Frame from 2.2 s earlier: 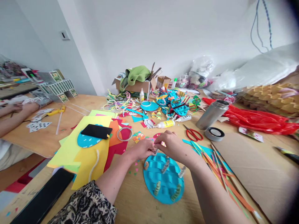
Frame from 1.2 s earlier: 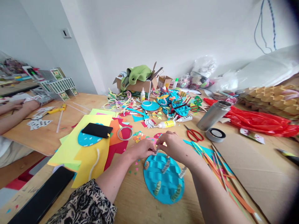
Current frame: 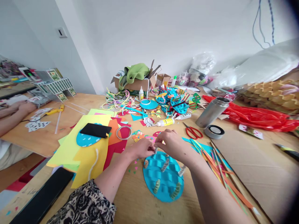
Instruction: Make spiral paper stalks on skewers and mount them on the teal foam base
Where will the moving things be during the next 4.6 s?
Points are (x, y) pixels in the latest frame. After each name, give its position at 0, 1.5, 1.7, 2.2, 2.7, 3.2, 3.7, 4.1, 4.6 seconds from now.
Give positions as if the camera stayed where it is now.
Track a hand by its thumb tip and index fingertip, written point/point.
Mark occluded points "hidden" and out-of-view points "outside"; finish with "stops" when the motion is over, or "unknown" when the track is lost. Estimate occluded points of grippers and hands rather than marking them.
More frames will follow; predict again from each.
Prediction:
left hand: (152, 153)/(154, 156) (155, 151)/(154, 154) (154, 152)/(154, 154) (154, 152)/(153, 155) (154, 152)/(153, 155) (154, 153)/(154, 155) (158, 157)/(155, 153) (161, 153)/(160, 139) (160, 149)/(159, 141)
right hand: (157, 143)/(157, 147) (156, 142)/(157, 145) (157, 142)/(158, 146) (156, 142)/(158, 148) (153, 142)/(157, 147) (162, 133)/(162, 138) (167, 131)/(167, 136) (177, 130)/(178, 136) (166, 144)/(163, 139)

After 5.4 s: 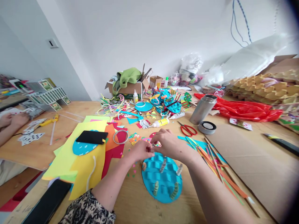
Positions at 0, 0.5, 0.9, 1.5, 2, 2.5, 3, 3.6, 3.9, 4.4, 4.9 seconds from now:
right hand: (153, 148)/(152, 146) (152, 144)/(152, 146) (152, 144)/(152, 147) (153, 140)/(156, 146) (152, 139)/(154, 144) (152, 139)/(155, 146) (165, 126)/(164, 131) (168, 127)/(167, 131) stops

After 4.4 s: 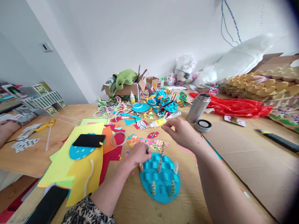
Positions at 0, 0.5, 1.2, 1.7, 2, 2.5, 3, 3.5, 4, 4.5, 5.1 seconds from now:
spiral paper stalk on a skewer: (149, 149) (148, 150) (151, 155) stops
left hand: (149, 153)/(147, 158) (148, 154)/(148, 158) (147, 145)/(148, 135) (139, 156)/(141, 144) (138, 182)/(141, 172) (132, 176)/(133, 165) (136, 178)/(137, 164) (140, 181)/(143, 169) (152, 174)/(150, 162) (151, 171)/(150, 172) (150, 174)/(148, 172)
right hand: (164, 127)/(164, 131) (165, 126)/(165, 130) (176, 118)/(175, 123) (198, 134)/(190, 133) (203, 163)/(198, 152) (186, 168)/(182, 165) (185, 168)/(182, 168) (191, 170)/(188, 172) (167, 167)/(165, 168) (145, 166)/(147, 170) (143, 167)/(148, 171)

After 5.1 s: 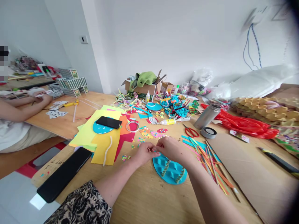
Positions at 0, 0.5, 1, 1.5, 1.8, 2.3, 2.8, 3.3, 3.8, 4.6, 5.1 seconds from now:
left hand: (160, 155)/(157, 153) (160, 152)/(157, 153) (160, 153)/(154, 154) (160, 154)/(158, 151) (161, 156)/(159, 149) (160, 152)/(159, 150) (149, 138)/(156, 142) (150, 147)/(154, 141) (152, 150)/(154, 137) (147, 145)/(149, 139) (148, 144)/(151, 143)
right hand: (156, 147)/(159, 152) (157, 146)/(159, 150) (157, 145)/(158, 150) (159, 140)/(165, 147) (171, 135)/(173, 143) (188, 138)/(187, 145) (209, 138)/(205, 143) (211, 131)/(206, 135) (223, 134)/(214, 136) (202, 161)/(198, 162) (198, 162)/(192, 166)

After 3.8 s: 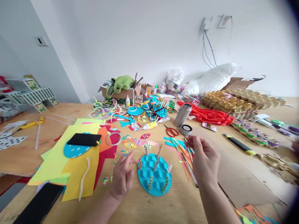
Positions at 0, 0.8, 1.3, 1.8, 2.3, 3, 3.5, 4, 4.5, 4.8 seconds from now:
round teal foam base: (154, 174) (154, 174) (154, 174) (157, 170) (166, 157) (179, 152) stops
spiral paper stalk on a skewer: (146, 149) (146, 149) (146, 149) (148, 147) (158, 136) (171, 133) (168, 134) stops
left hand: (132, 168)/(133, 151) (129, 161)/(131, 152) (129, 159)/(134, 155) (130, 156)/(137, 156) (143, 146)/(146, 146) (160, 139)/(162, 142) (158, 142)/(160, 145) (128, 168)/(133, 165) (127, 179)/(138, 173) (125, 179)/(137, 174)
right hand: (194, 138)/(188, 139) (182, 163)/(180, 163) (179, 165)/(175, 169) (181, 165)/(177, 167) (191, 162)/(186, 161) (196, 160)/(193, 159) (194, 162)/(193, 159) (170, 170)/(169, 166) (147, 160)/(143, 158) (148, 156)/(145, 154)

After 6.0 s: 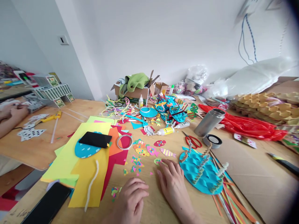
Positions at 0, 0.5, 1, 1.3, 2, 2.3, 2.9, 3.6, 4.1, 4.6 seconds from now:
green paper fish: (157, 161) (156, 166) (153, 171) (152, 173) (152, 173) (153, 182) (155, 188) (156, 195) stops
pink paper fish: (152, 151) (152, 151) (152, 151) (152, 151) (152, 151) (154, 159) (154, 160) (155, 159) (159, 162) (158, 166)
left hand: (137, 195)/(151, 197) (137, 196)/(150, 198) (137, 196)/(150, 197) (137, 197)/(150, 198) (154, 199)/(158, 179) (155, 206)/(160, 190) (153, 204)/(157, 193) (155, 210)/(158, 203) (158, 217)/(161, 203) (158, 215)/(160, 202)
right hand: (159, 171)/(157, 165) (159, 173)/(156, 169) (156, 176)/(153, 175) (156, 176)/(153, 174) (163, 175)/(153, 166) (163, 174)/(152, 166) (166, 177)/(153, 169) (165, 176)/(155, 167) (167, 175)/(156, 168) (164, 172)/(154, 167)

